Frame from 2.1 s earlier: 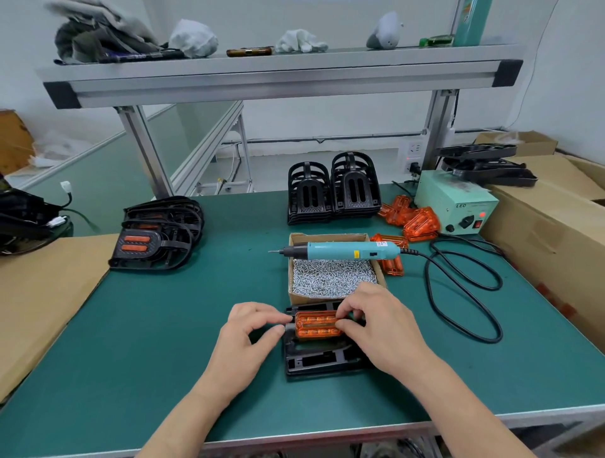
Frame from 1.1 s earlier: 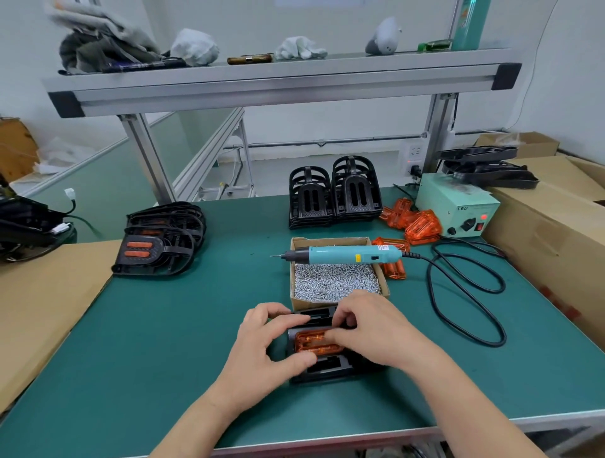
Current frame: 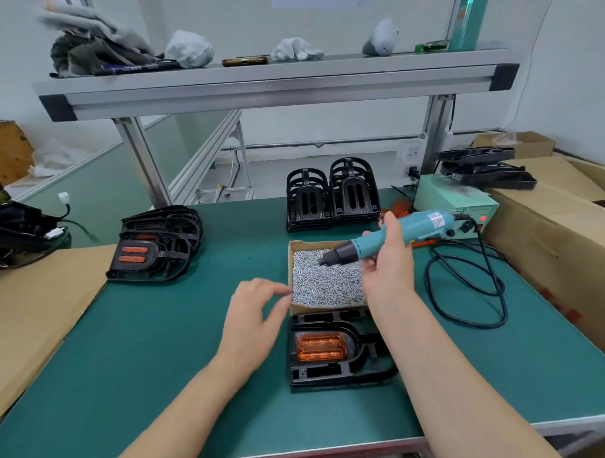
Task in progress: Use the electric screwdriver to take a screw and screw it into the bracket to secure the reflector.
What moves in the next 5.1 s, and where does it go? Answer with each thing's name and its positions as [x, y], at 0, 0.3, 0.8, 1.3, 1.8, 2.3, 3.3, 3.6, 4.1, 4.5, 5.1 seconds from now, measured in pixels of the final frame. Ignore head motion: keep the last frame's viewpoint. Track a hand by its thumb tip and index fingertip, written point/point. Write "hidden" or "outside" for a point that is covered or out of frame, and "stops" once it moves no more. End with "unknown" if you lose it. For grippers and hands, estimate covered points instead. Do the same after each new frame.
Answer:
teal electric screwdriver: [392, 236] [398, 248] [393, 255] [394, 254] [386, 258] [389, 258] [390, 259] [392, 261] [416, 246] [400, 243] [382, 246]
small silver screw: hidden hidden hidden [325, 304] [319, 306] [322, 307] [323, 308] [318, 314] [341, 323] [346, 339] hidden
left hand: [292, 296]/[293, 293] [323, 287]/[333, 279] [325, 278]/[329, 280] [333, 317]/[324, 305] [326, 317]/[316, 306] [324, 312]/[316, 308] [319, 313]/[322, 315] [320, 319]/[320, 292] [342, 364]/[333, 352] [340, 359]/[337, 351] [339, 359]/[336, 349]
right hand: [381, 215]/[384, 223] [385, 227]/[389, 232] [383, 223]/[382, 233] [382, 225]/[387, 235] [375, 228]/[379, 237] [377, 230]/[381, 238] [376, 232]/[379, 239] [378, 234]/[381, 241] [394, 222]/[402, 232] [371, 228]/[383, 243] [350, 237]/[358, 247]

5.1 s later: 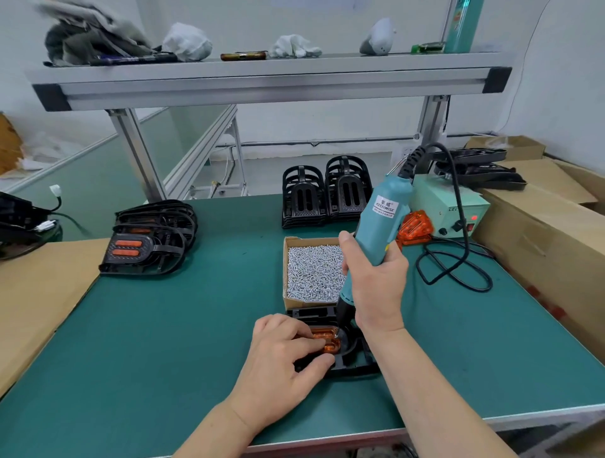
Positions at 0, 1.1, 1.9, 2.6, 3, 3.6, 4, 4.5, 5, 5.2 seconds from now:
teal electric screwdriver: [375, 241] [363, 241] [408, 266] [399, 267] [398, 265] [399, 266] [401, 266] [412, 259] [372, 255] [365, 257]
left hand: [332, 352]/[329, 343] [332, 352]/[329, 343] [330, 345]/[330, 341] [306, 281]/[306, 282] [298, 274]/[305, 283] [302, 273]/[308, 278] [272, 305]/[277, 301] [273, 305]/[274, 316] [279, 312]/[281, 315] [279, 307]/[282, 315]
right hand: [344, 232]/[351, 243] [332, 236]/[341, 246] [413, 245]/[404, 253] [401, 248]/[393, 255] [398, 247]/[389, 255] [399, 247]/[392, 253] [401, 246]/[394, 251] [404, 232]/[400, 238] [358, 226]/[360, 234] [351, 228]/[352, 236]

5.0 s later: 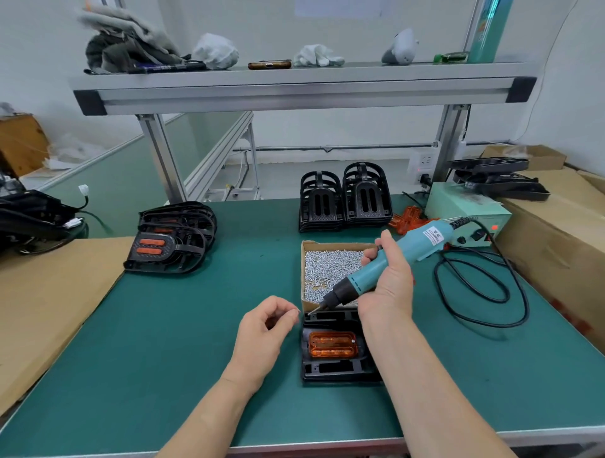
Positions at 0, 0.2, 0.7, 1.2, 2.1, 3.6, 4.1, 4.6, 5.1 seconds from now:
black plastic bracket: [354, 347] [354, 347] [354, 347] [354, 347] [354, 347] [348, 352] [346, 353] [343, 353] [341, 354]
teal electric screwdriver: [389, 261] [383, 263] [381, 262] [382, 263] [380, 262] [351, 245] [347, 246] [338, 246] [337, 250]
small silver screw: [300, 313] [300, 312] [301, 308] [300, 307] [300, 308] [316, 338] hidden hidden hidden
left hand: [296, 314]/[298, 317] [297, 309]/[299, 317] [295, 310]/[303, 315] [295, 309]/[304, 313] [295, 310]/[303, 313] [327, 377]/[308, 311] [328, 376]/[310, 314] [328, 376]/[310, 317] [330, 371]/[312, 317]
right hand: [377, 231]/[378, 240] [370, 233]/[370, 242] [371, 231]/[372, 238] [372, 232]/[374, 239] [370, 231]/[372, 240] [321, 236]/[330, 246] [316, 238]/[326, 247] [307, 240]/[319, 254] [303, 243]/[316, 261]

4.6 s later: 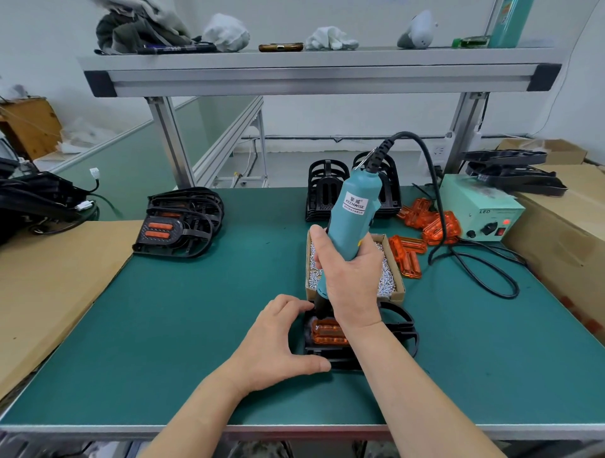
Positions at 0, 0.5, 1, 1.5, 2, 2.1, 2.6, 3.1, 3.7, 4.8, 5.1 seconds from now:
orange reflector: [332, 332] [332, 332] [332, 332] [332, 332] [332, 332] [332, 332] [332, 332] [336, 331] [292, 277] [228, 262] [183, 244]
black plastic bracket: [347, 342] [344, 342] [352, 336] [357, 335] [357, 334] [358, 334] [359, 333] [361, 334] [315, 285] [254, 264] [205, 245]
teal electric screwdriver: [346, 234] [345, 238] [368, 236] [385, 247] [363, 246] stops
left hand: [331, 363]/[315, 304] [333, 358]/[317, 304] [331, 359]/[317, 304] [332, 361]/[317, 303] [330, 360]/[317, 302] [330, 360]/[317, 302] [329, 360]/[315, 301] [329, 360]/[316, 302] [278, 298]/[267, 285] [250, 282]/[253, 290] [208, 266]/[209, 269]
right hand: [315, 227]/[326, 242] [310, 230]/[323, 249] [344, 218]/[346, 232] [390, 227]/[379, 236] [357, 240]/[355, 245] [361, 235]/[363, 242] [388, 262]/[389, 252] [388, 308]/[393, 307] [355, 272]/[353, 263] [308, 284]/[294, 296] [289, 305]/[278, 308]

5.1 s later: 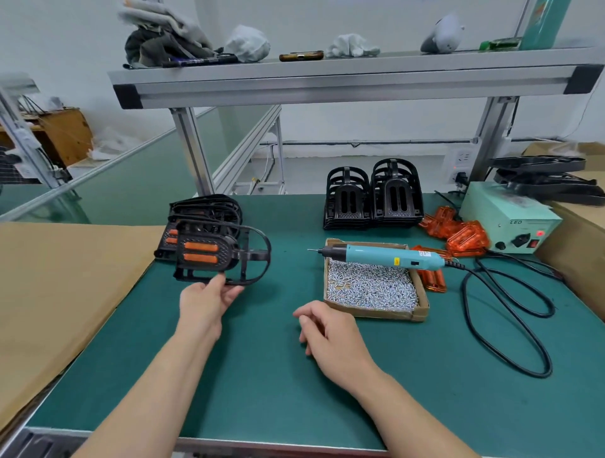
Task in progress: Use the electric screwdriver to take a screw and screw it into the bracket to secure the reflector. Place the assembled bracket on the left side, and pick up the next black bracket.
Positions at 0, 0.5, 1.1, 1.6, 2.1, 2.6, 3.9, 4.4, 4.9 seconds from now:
orange reflector: [200, 252] [177, 241] [165, 245] [168, 246] stops
black plastic bracket: [222, 253] [194, 244] [180, 249] [185, 249] stops
left hand: [224, 274]/[225, 277] [185, 263]/[186, 263] [188, 260]/[164, 280] [219, 262]/[195, 276] [221, 268]/[191, 268] [242, 275]/[218, 274] [282, 285]/[276, 293] stops
right hand: [305, 317]/[294, 320] [312, 313]/[302, 311] [311, 314]/[302, 313] [311, 316]/[301, 314] [310, 315]/[300, 314] [312, 313]/[303, 310] [416, 219]/[425, 223] [420, 212]/[429, 200] [422, 215]/[422, 208]

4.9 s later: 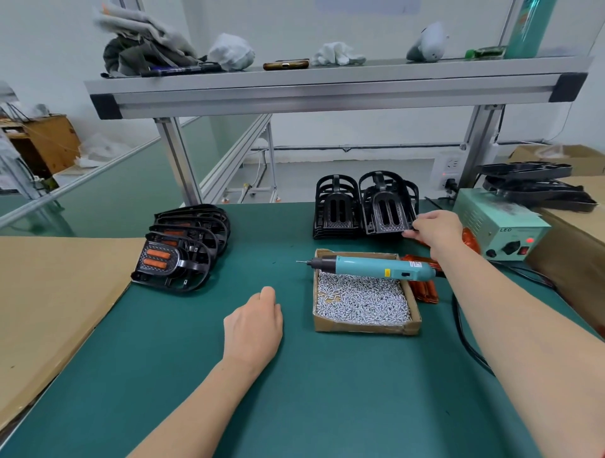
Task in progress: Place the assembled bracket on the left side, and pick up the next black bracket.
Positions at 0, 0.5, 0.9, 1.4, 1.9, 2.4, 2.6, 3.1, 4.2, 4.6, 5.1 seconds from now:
black plastic bracket: [387, 203] [388, 195] [360, 228] [339, 259] [352, 309] [354, 360] [351, 364] [356, 369] [354, 368] stops
orange reflector: [425, 290] [425, 290] [425, 290] [425, 290] [425, 290] [425, 290] [425, 290] [421, 292] [437, 306] [358, 312] [340, 323]
left hand: [272, 300]/[266, 308] [272, 299]/[266, 307] [335, 294]/[325, 254] [321, 295]/[326, 262] [296, 308]/[315, 303] [288, 317]/[289, 335] [301, 321]/[306, 324] [306, 325]/[311, 328] [306, 326]/[307, 320] [334, 341]/[313, 303] [332, 337]/[312, 303]
right hand: [414, 223]/[414, 217] [416, 216]/[417, 208] [398, 249]/[396, 240] [370, 272]/[369, 267] [402, 281]/[404, 265] [391, 307]/[397, 330] [390, 315]/[394, 337] [438, 304]/[418, 282] [450, 297]/[440, 286] [372, 303]/[364, 291] [356, 313]/[344, 302]

